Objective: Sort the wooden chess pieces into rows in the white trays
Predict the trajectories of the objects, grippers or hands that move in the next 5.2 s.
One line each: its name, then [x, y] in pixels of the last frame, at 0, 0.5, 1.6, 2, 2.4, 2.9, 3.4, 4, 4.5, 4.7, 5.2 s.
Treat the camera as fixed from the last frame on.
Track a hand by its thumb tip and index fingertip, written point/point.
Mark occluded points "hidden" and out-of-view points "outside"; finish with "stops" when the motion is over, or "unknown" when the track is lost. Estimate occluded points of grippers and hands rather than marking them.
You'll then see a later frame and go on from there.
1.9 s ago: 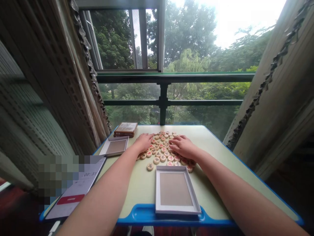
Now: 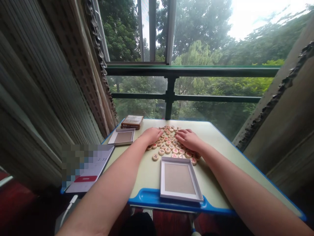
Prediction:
left hand: [164, 132]/[162, 135] [164, 132]/[163, 136] [165, 133]/[163, 129] [161, 130]/[161, 130] [157, 131]/[160, 128] [154, 134]/[160, 130] [152, 129]/[155, 127] [155, 125]/[161, 125] [154, 129]/[160, 130] [158, 131]/[163, 132] [159, 135]/[163, 136]
right hand: [176, 136]/[174, 134] [177, 135]/[176, 133] [176, 134]/[173, 133] [176, 135]/[173, 134] [187, 130]/[185, 128] [182, 132]/[181, 130] [179, 133]/[176, 133] [182, 135]/[179, 132] [181, 133]/[179, 131] [188, 133]/[185, 132] [181, 128]/[178, 127]

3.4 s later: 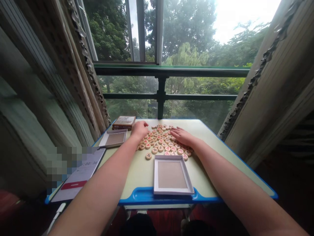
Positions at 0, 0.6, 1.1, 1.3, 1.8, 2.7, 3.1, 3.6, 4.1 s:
left hand: [144, 128]/[148, 126] [148, 124]/[153, 124] [146, 128]/[152, 129] [150, 130]/[155, 130] [152, 133]/[155, 135] [152, 131]/[156, 134] [150, 130]/[154, 130] stops
right hand: [170, 131]/[168, 131] [174, 132]/[171, 130] [173, 130]/[171, 129] [180, 130]/[177, 129] [172, 125]/[170, 125] [174, 130]/[170, 127] [173, 128]/[167, 128] [167, 127]/[166, 125] [171, 128]/[168, 127]

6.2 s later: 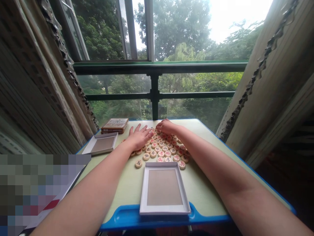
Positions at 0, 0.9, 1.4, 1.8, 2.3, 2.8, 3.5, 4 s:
left hand: [153, 132]/[152, 129] [153, 131]/[150, 129] [147, 126]/[141, 125] [147, 130]/[144, 132] [127, 119]/[126, 116] [123, 122]/[128, 122] [134, 140]/[131, 139] unknown
right hand: [158, 128]/[156, 130] [162, 126]/[157, 125] [158, 121]/[155, 123] [167, 119]/[164, 121] [145, 126]/[142, 126] unknown

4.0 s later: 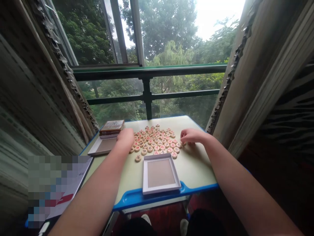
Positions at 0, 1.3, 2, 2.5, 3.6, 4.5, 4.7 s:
round wooden chess piece: [183, 143] [175, 138] hidden hidden hidden hidden hidden
right hand: [181, 141]/[181, 140] [179, 137]/[174, 138] [170, 137]/[169, 137] [169, 138]/[167, 135] [171, 133]/[169, 135] stops

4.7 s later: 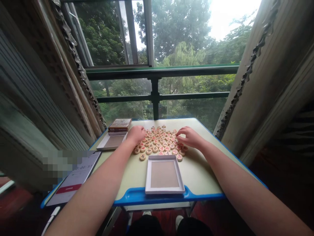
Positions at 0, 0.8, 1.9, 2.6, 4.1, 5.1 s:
left hand: [144, 130]/[144, 132] [141, 138]/[143, 135] [144, 155]/[143, 141] [143, 154]/[142, 140] [146, 151]/[143, 144] [147, 152]/[143, 141]
right hand: [177, 138]/[176, 139] [176, 137]/[174, 135] [174, 145]/[172, 135] [182, 158]/[173, 138] [172, 150]/[169, 142] [180, 153]/[172, 148]

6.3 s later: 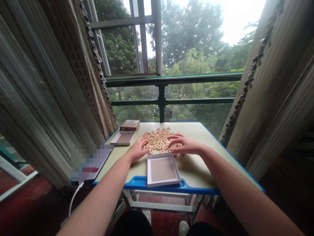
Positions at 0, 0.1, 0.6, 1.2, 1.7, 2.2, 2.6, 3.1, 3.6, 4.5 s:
left hand: [149, 150]/[149, 143] [150, 151]/[149, 143] [152, 152]/[149, 142] [150, 151]/[148, 140] [151, 148]/[147, 144] [151, 150]/[147, 144] [152, 149]/[146, 142] [152, 149]/[146, 141] [146, 143]/[145, 139] [139, 149]/[147, 139]
right hand: [173, 154]/[170, 151] [171, 157]/[170, 156] [171, 164]/[167, 163] [172, 164]/[170, 164] [176, 157]/[174, 158] [183, 152]/[181, 153] [183, 152]/[179, 151] [181, 153]/[178, 154] [186, 147]/[184, 141] [185, 151]/[182, 148]

